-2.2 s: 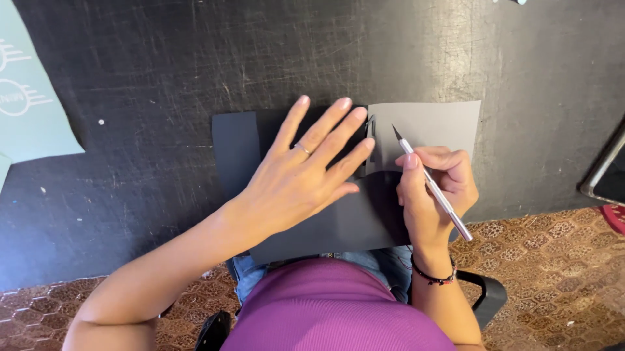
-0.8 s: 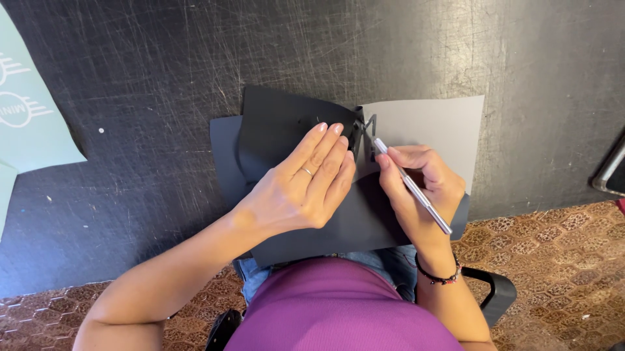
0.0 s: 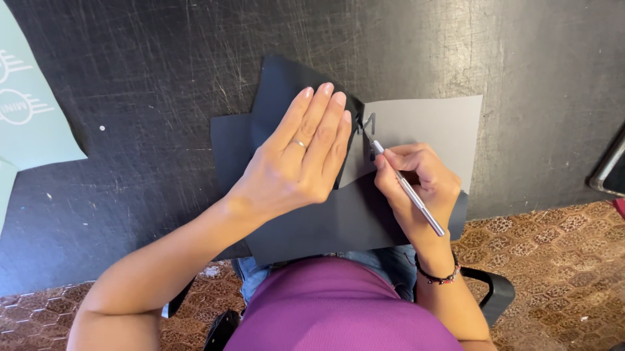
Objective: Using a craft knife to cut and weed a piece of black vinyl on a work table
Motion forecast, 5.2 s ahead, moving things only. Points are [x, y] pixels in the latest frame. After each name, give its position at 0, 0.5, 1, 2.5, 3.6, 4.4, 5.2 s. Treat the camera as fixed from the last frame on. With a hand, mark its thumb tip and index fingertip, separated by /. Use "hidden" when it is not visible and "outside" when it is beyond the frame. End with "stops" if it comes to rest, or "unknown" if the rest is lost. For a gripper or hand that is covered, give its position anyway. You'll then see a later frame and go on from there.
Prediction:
silver craft knife: [404, 183] [406, 184] [404, 185] [381, 189] [380, 188] [394, 185] [473, 253]
left hand: [341, 131]/[348, 112] [351, 135]/[356, 115] [342, 142]/[350, 120] [361, 114]/[348, 119] [360, 104]/[346, 123] [335, 124]/[341, 135] [264, 210]/[269, 118]
right hand: [381, 159]/[389, 168] [383, 158]/[388, 162] [379, 159]/[389, 166] [366, 154]/[377, 173] [366, 153]/[378, 177] [374, 157]/[388, 170] [453, 219]/[444, 208]

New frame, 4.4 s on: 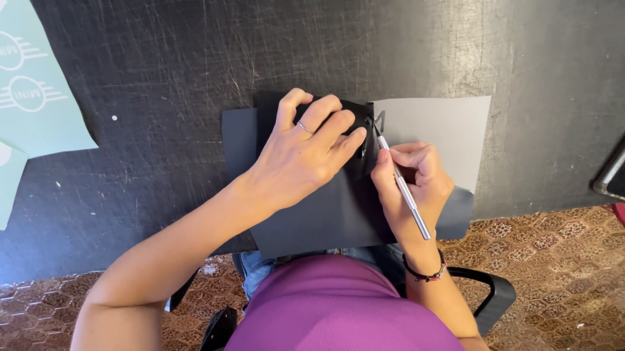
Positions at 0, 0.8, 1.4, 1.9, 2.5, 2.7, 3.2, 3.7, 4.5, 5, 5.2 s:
silver craft knife: [401, 182] [479, 249] [413, 120] [329, 130] [500, 206] [470, 210] [442, 198] [492, 237] [398, 117] [391, 132] [384, 133]
black vinyl sheet with gray backing: [353, 175] [347, 177] [373, 138] [366, 112] [362, 112] [364, 115] [366, 112] [359, 115] stops
left hand: [346, 120]/[352, 131] [273, 204]/[281, 113] [316, 271]/[337, 250] [420, 249]/[444, 237] [360, 187]/[363, 191] [371, 207]/[364, 193] [337, 201]/[320, 188] [335, 195]/[309, 205] [316, 204]/[326, 189] stops
right hand: [383, 154]/[396, 167] [460, 216]/[451, 205] [388, 120]/[382, 78] [299, 136]/[273, 102] [479, 187]/[482, 165] [427, 194]/[458, 177] [415, 187]/[431, 183] [521, 241]/[475, 190] [374, 127]/[380, 141] [373, 143]/[374, 146] [360, 146]/[364, 147]

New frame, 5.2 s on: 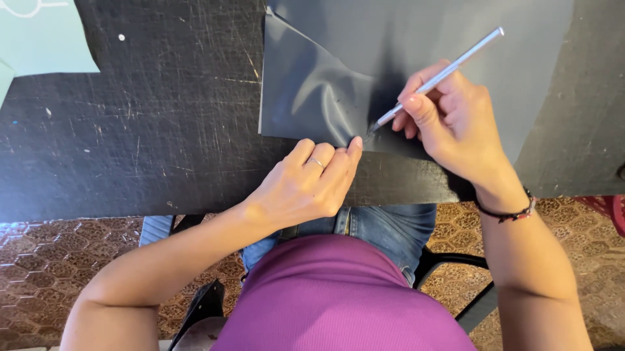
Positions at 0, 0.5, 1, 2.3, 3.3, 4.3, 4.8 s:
silver craft knife: [436, 81] [434, 87] [434, 86] [445, 88] [515, 62] [455, 88] [488, 65]
left hand: [347, 156]/[360, 140] [350, 160]/[358, 142] [348, 159]/[359, 143] [369, 163]/[367, 148] [366, 149]/[366, 144] [382, 164]/[380, 153] [383, 152]/[379, 148]
right hand: [406, 94]/[407, 98] [404, 99]/[405, 105] [404, 101]/[404, 106] [417, 100]/[418, 109] [486, 64]/[479, 76] [427, 101]/[431, 108] [463, 67]/[461, 79]

